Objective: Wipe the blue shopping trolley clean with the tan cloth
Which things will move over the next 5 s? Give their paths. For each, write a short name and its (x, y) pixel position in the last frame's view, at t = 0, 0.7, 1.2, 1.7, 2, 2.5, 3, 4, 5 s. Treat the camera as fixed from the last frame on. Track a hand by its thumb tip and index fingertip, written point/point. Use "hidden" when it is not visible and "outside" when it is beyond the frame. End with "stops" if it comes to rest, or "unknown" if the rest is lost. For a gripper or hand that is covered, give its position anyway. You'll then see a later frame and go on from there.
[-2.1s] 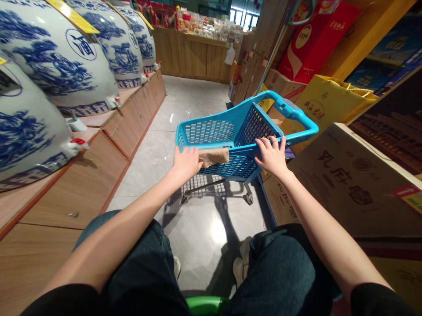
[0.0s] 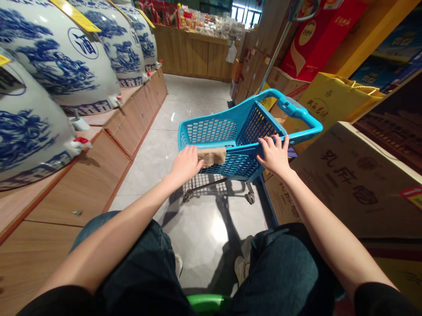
tan cloth: (206, 157) (222, 156) (215, 157) (222, 157) (224, 158) (248, 152) (256, 151) (262, 148) (268, 147)
left hand: (203, 160)/(197, 146) (214, 165)/(217, 145) (205, 157)/(211, 143) (203, 155)/(206, 155) (205, 159)/(208, 156) (205, 162)/(208, 153) (206, 164)/(212, 154) (208, 165)/(215, 155) (209, 166)/(215, 155)
right hand: (258, 153)/(258, 139) (242, 158)/(242, 139) (225, 165)/(220, 149) (225, 171)/(224, 150) (220, 173)/(214, 154) (238, 161)/(239, 145) (246, 162)/(245, 145) (253, 158)/(258, 142) (259, 156)/(263, 139)

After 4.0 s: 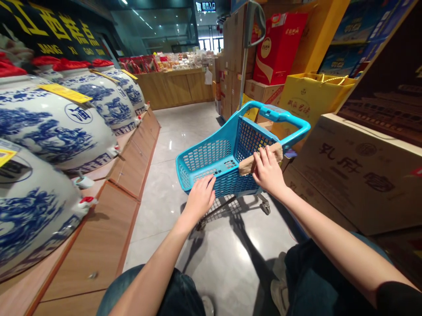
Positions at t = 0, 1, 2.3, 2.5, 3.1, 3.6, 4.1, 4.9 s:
tan cloth: (260, 159) (265, 156) (269, 153) (259, 159) (261, 159) (265, 157) (247, 165) (262, 155)
left hand: (213, 191)/(216, 178) (213, 191)/(217, 178) (214, 190)/(216, 178) (214, 190)/(216, 178) (214, 189)/(216, 178) (213, 188)/(216, 177) (225, 185)/(226, 171) (226, 187)/(230, 169)
right hand: (254, 171)/(254, 154) (259, 167)/(258, 150) (265, 161)/(265, 145) (257, 169)/(255, 153) (260, 166)/(257, 151) (262, 164)/(260, 147) (247, 173)/(243, 157) (259, 161)/(259, 144)

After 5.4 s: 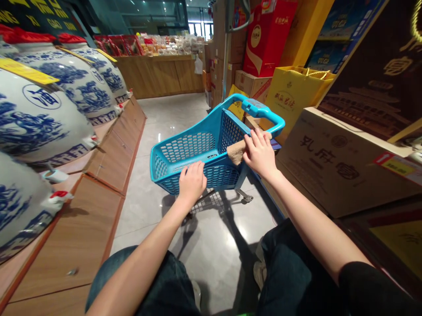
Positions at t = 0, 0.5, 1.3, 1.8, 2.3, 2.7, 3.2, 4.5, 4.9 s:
blue shopping trolley: (212, 151) (207, 151) (203, 152) (198, 154) (191, 155) stops
tan cloth: (245, 148) (228, 155) (249, 140) (242, 146) (231, 150) (227, 152) (235, 148) stops
left hand: (202, 174)/(205, 164) (210, 175)/(213, 158) (201, 169)/(204, 158) (195, 164)/(194, 162) (200, 170)/(200, 155) (206, 170)/(209, 154) (208, 172)/(211, 156) (210, 174)/(214, 158) (211, 174)/(215, 158)
right hand: (244, 153)/(244, 136) (233, 161)/(227, 145) (255, 139)/(253, 129) (249, 143)/(243, 135) (240, 148)/(235, 138) (232, 152)/(229, 142) (240, 147)/(236, 141) (239, 149)/(234, 146) (239, 150)/(235, 148)

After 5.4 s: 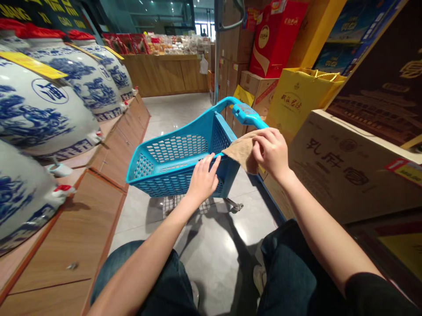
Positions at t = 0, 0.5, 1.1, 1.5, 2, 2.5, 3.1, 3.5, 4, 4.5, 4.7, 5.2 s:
tan cloth: (246, 150) (248, 149) (242, 150) (246, 148) (274, 131) (258, 143) (240, 155) (256, 144) (244, 152) (245, 151) (262, 141) (262, 141)
right hand: (253, 145)/(247, 143) (255, 144)/(249, 142) (245, 149)/(242, 148) (251, 141)/(254, 135) (295, 125)/(295, 124) (249, 153)/(248, 137) (233, 162)/(229, 149) (250, 151)/(244, 140) (243, 155)/(236, 146) (243, 155)/(237, 149) (252, 149)/(249, 141) (257, 147)/(255, 138)

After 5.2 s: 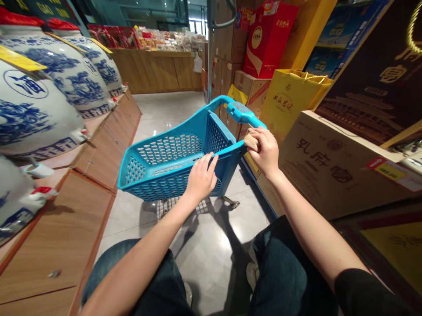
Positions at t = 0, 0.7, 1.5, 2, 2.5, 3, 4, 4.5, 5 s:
blue shopping trolley: (189, 157) (187, 157) (174, 163) (174, 165) (173, 166) (172, 166) stops
tan cloth: (255, 140) (240, 149) (247, 145) (241, 147) (231, 153) (225, 152) (245, 145) (247, 139) (244, 143)
left hand: (213, 172)/(218, 155) (218, 165)/(219, 148) (225, 161)/(216, 157) (221, 165)/(215, 154) (217, 165)/(215, 155) (215, 156)/(215, 156) stops
right hand: (249, 146)/(247, 138) (239, 155)/(232, 148) (243, 151)/(240, 145) (236, 154)/(232, 155) (230, 163)/(225, 163) (229, 164)/(224, 162) (240, 151)/(237, 145) (248, 147)/(247, 142) (243, 152)/(240, 149)

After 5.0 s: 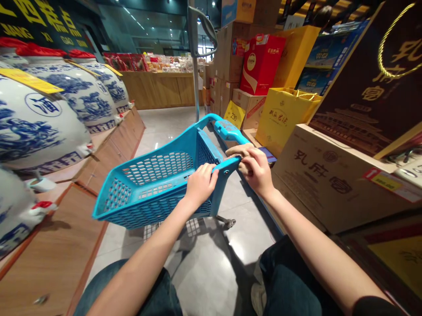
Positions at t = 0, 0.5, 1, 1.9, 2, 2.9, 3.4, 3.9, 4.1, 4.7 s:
tan cloth: (243, 155) (239, 160) (227, 164) (231, 162) (245, 155) (244, 155) (243, 153) (242, 154) (231, 162) (243, 155)
right hand: (243, 164)/(239, 161) (236, 170)/(232, 168) (231, 172)/(226, 172) (234, 170)/(230, 169) (242, 163)/(240, 165) (242, 163)/(241, 163) (247, 159)/(245, 159) (246, 160)/(243, 161) (233, 172)/(229, 171) (241, 163)/(241, 164)

